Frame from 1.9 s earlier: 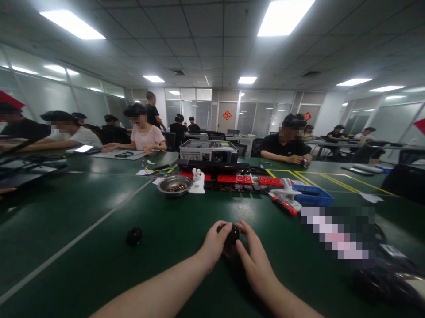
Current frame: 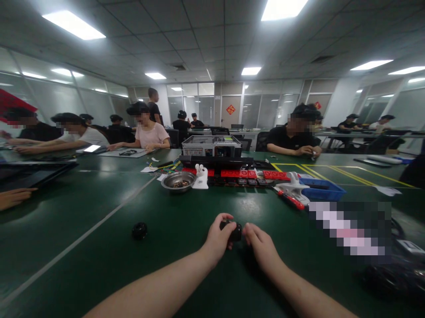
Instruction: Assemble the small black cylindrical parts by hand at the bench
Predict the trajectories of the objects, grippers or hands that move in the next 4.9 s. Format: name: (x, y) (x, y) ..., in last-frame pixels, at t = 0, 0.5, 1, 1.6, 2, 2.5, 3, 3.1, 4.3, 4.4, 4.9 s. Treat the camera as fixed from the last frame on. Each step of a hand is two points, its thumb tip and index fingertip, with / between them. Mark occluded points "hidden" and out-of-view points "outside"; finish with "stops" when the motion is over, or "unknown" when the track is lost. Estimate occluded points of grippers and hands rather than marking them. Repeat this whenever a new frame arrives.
right hand: (236, 223)/(234, 235) (230, 237)/(227, 220) (234, 222)/(237, 241) (232, 233)/(229, 218) (234, 225)/(233, 238) (229, 239)/(226, 216) (230, 230)/(229, 235) (230, 233)/(228, 230) (232, 228)/(230, 227) (233, 225)/(234, 237) (232, 233)/(228, 217)

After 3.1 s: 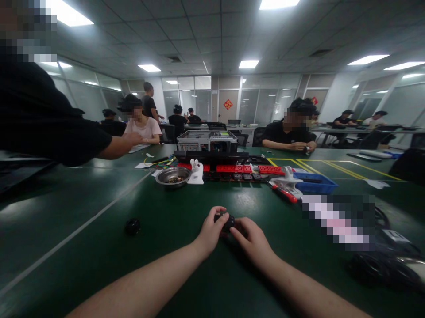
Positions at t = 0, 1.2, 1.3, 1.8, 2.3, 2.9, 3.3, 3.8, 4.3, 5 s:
left hand: (218, 212)/(217, 209) (218, 213)/(216, 211) (218, 216)/(216, 209) (217, 209)/(215, 208) (222, 225)/(218, 207) (220, 211)/(218, 211) (225, 219)/(222, 216) (222, 215)/(220, 214) (220, 214)/(219, 210) (224, 220)/(221, 211)
right hand: (224, 226)/(222, 223) (226, 221)/(224, 221) (227, 219)/(228, 230) (226, 226)/(222, 211) (227, 218)/(228, 234) (223, 229)/(221, 208) (228, 218)/(224, 222) (229, 223)/(231, 206) (227, 226)/(224, 212) (230, 220)/(226, 215)

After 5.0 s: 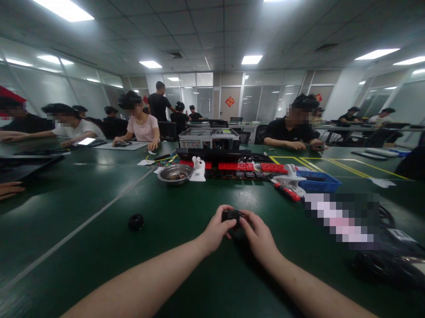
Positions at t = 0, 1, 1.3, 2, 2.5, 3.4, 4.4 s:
left hand: (226, 218)/(223, 209) (221, 209)/(221, 209) (221, 209)/(220, 210) (221, 209)/(219, 211) (222, 215)/(221, 208) (221, 212)/(221, 208) (221, 207)/(220, 209)
right hand: (232, 217)/(228, 212) (229, 224)/(227, 210) (229, 223)/(231, 207) (227, 227)/(223, 210) (227, 220)/(227, 224) (228, 219)/(227, 221) (227, 226)/(225, 210)

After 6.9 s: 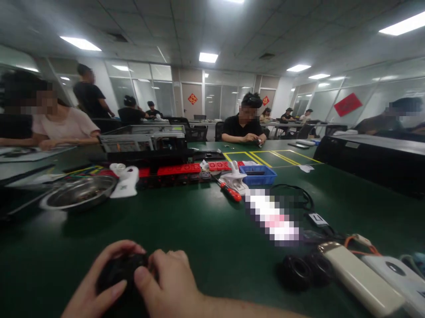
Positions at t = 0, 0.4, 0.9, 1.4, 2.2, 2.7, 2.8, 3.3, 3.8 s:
black cylindrical lens assembly: (124, 278) (146, 262) (114, 287) (136, 278) outside outside outside outside outside
right hand: (130, 268)/(138, 272) (139, 255)/(140, 263) (96, 305)/(116, 250) (121, 286)/(128, 262) outside outside/(302, 306) outside/(304, 307) outside/(313, 308) outside/(334, 313)

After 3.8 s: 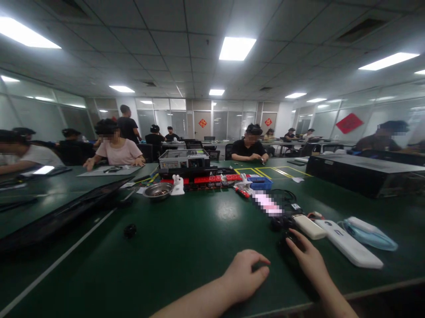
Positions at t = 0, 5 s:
left hand: (257, 263)/(260, 260) (301, 243)/(303, 265)

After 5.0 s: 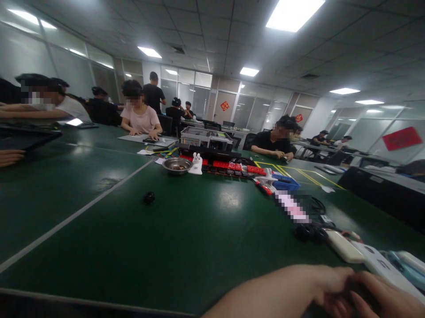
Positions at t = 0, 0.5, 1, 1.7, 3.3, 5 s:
black cylindrical lens assembly: hidden hidden (359, 287) (364, 283) hidden (322, 250)
left hand: (349, 270)/(352, 298) (347, 270)/(330, 268) (340, 268)/(334, 278) (335, 260)/(324, 266) (234, 244)/(239, 225) unknown

